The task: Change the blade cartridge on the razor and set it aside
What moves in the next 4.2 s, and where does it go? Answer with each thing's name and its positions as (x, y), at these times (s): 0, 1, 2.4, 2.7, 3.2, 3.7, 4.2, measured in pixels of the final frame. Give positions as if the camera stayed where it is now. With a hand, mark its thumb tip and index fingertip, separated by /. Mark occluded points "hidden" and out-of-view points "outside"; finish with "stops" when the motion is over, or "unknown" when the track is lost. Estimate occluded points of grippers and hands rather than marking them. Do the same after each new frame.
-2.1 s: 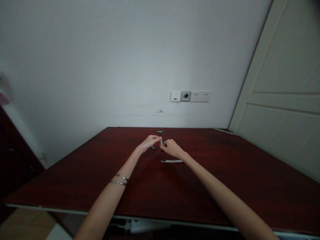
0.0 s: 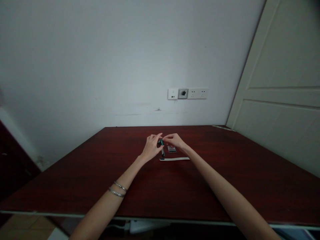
small teal blade cartridge: (159, 143) (162, 137) (165, 142) (165, 142) (172, 147) stops
left hand: (163, 146)/(163, 134) (160, 138)/(160, 138) (162, 143)/(163, 143) (163, 142)/(163, 142) (171, 152)/(171, 143) stops
right hand: (164, 139)/(162, 141) (163, 136)/(163, 136) (168, 143)/(166, 142) (170, 143)/(168, 143) (177, 148)/(176, 148) stops

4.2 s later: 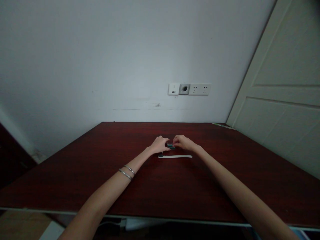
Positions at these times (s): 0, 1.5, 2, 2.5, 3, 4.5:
black and silver razor: hidden (160, 145) (184, 134) (211, 136) (227, 142) hidden
clear plastic cartridge case: (170, 147) hidden (171, 146) (171, 144) (212, 145) (215, 145)
left hand: (170, 150)/(170, 141) (151, 129)/(151, 130) (166, 145)/(165, 136) (173, 148)/(175, 140) (213, 148)/(211, 140) (191, 130)/(189, 129)
right hand: (174, 145)/(173, 146) (158, 148)/(160, 145) (183, 137)/(187, 140) (212, 138)/(215, 143) (229, 145)/(232, 149) (210, 140)/(210, 141)

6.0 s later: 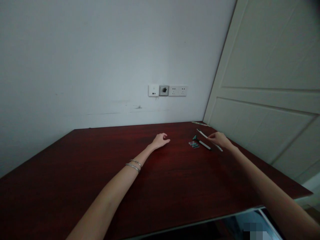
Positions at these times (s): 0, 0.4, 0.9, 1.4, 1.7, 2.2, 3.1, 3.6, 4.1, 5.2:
white brush with dark bristles: (209, 139) (211, 144) (210, 143) (210, 143) (210, 143) (210, 143) (212, 145) stops
left hand: (170, 140)/(168, 137) (194, 150)/(191, 140) (196, 149)/(194, 140) (195, 148)/(193, 140) (195, 148)/(192, 140) (185, 147)/(181, 136) (136, 152)/(132, 145) (136, 152)/(133, 146) (135, 152)/(133, 146) (175, 140)/(173, 135)
right hand: (207, 139)/(207, 140) (209, 143)/(209, 144) (203, 144)/(203, 144) (205, 146)/(203, 146) (205, 147)/(203, 146) (203, 144)/(204, 145) (142, 151)/(143, 145) (143, 151)/(144, 147) (144, 151)/(144, 147) (201, 137)/(198, 136)

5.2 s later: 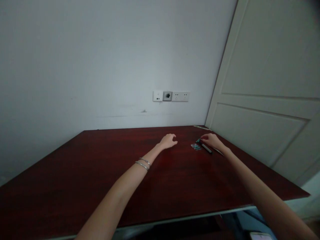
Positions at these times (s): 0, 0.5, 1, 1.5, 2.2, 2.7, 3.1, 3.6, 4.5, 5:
black and silver razor: (205, 147) (205, 146) (197, 141) (188, 135) (152, 139) (135, 149) (135, 150) (136, 151) (137, 148) (137, 148)
left hand: (177, 142)/(176, 137) (198, 150)/(196, 144) (190, 140)/(190, 139) (188, 133)/(187, 136) (152, 136)/(151, 138) (137, 149)/(134, 149) (139, 152)/(134, 150) (140, 151)/(134, 151) (150, 138)/(146, 141) (162, 140)/(160, 144)
right hand: (203, 140)/(200, 139) (205, 146)/(204, 146) unknown

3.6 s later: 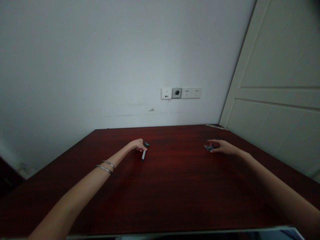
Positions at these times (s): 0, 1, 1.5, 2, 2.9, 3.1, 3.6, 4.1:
white brush with dark bristles: (231, 149) (231, 149) (230, 148) (216, 138) (179, 140) (176, 142) (166, 147) (157, 153)
left hand: (148, 151)/(142, 151) (158, 138)/(154, 141) (171, 140)/(169, 144) (173, 139)/(171, 143) (176, 131)/(176, 136) (175, 132)/(171, 139) (167, 137)/(164, 142) (158, 147)/(155, 149)
right hand: (211, 151)/(206, 142) (225, 143)/(224, 142) (227, 148)/(228, 149) (213, 137)/(213, 138) (179, 144)/(179, 148) (174, 145)/(176, 150) (170, 146)/(174, 153) (183, 143)/(186, 150)

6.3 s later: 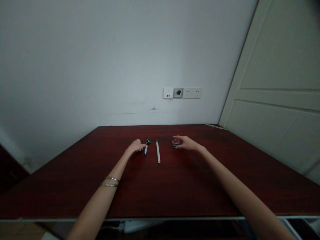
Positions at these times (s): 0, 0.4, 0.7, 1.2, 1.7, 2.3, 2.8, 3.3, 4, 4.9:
black and silver razor: (146, 148) (146, 148) (147, 148) (147, 148) (147, 148) (147, 148) (146, 144) (153, 141) (155, 148) (153, 149)
clear plastic cartridge case: (176, 143) (166, 146) stops
left hand: (146, 145)/(142, 150) (147, 147)/(142, 151) (143, 144)/(141, 147) (140, 144)/(137, 142) (141, 145)/(137, 142) (149, 146)/(144, 147) (148, 143)/(145, 147) (155, 138)/(153, 145) (145, 136)/(154, 139) (146, 136)/(156, 138)
right hand: (176, 148)/(173, 138) (165, 150)/(162, 140) (165, 149)/(163, 140) (173, 144)/(171, 142) (174, 144)/(171, 142) (174, 144)/(170, 142) (172, 140)/(169, 138) (154, 135)/(152, 139) (153, 140)/(153, 147) (151, 142)/(152, 150)

